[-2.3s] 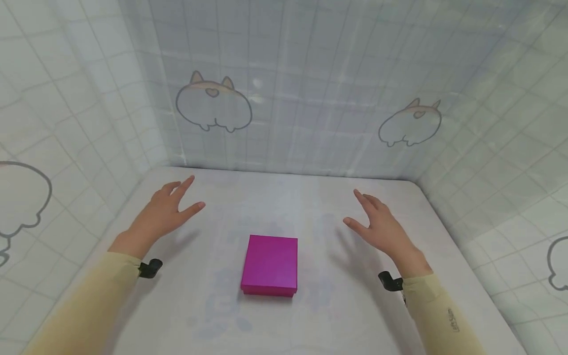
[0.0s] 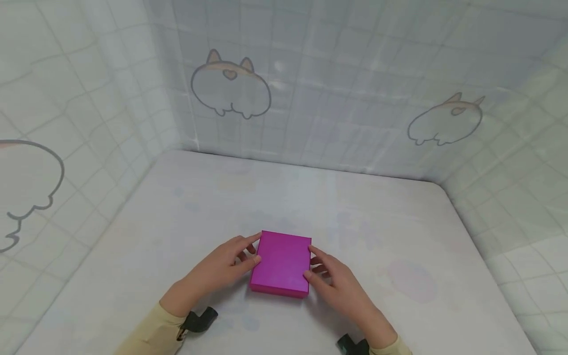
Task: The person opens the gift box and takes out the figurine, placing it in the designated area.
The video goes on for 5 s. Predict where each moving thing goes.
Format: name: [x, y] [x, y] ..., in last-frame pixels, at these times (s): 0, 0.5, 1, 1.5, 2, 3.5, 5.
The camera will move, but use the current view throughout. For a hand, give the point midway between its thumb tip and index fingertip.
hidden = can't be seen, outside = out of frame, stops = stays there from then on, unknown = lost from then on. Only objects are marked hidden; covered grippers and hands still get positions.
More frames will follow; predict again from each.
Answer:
magenta gift box lid: [281, 262] [283, 262] [282, 260] [284, 257] [283, 253] [193, 233] [171, 261]
left hand: [249, 249] [249, 249] [250, 249] [250, 245] [247, 239] [149, 245] [119, 285]
right hand: [295, 263] [296, 261] [295, 262] [297, 259] [297, 255] [199, 257] [175, 296]

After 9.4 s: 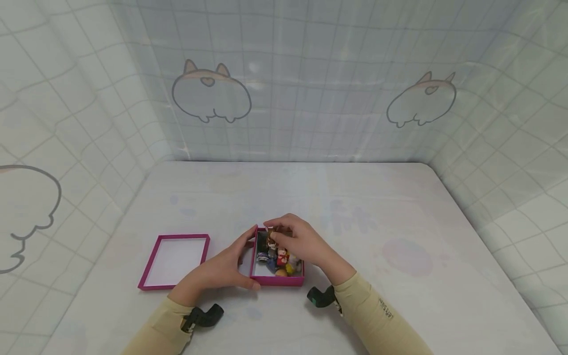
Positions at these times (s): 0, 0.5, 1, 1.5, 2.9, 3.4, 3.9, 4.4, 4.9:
brown monkey figurine: [271, 240] [272, 239] [273, 237] [274, 235] [328, 206] [341, 206] stops
right hand: [255, 231] [257, 232] [255, 240] [256, 237] [312, 207] [328, 205] stops

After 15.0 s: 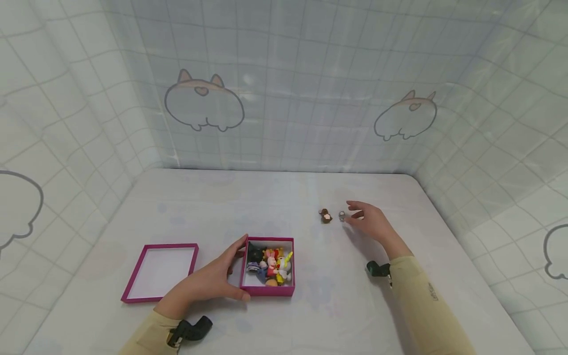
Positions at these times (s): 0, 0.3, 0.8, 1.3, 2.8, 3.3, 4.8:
right hand: [336, 212] [333, 212] [319, 214] [298, 226] [256, 262] [257, 266] [259, 256]

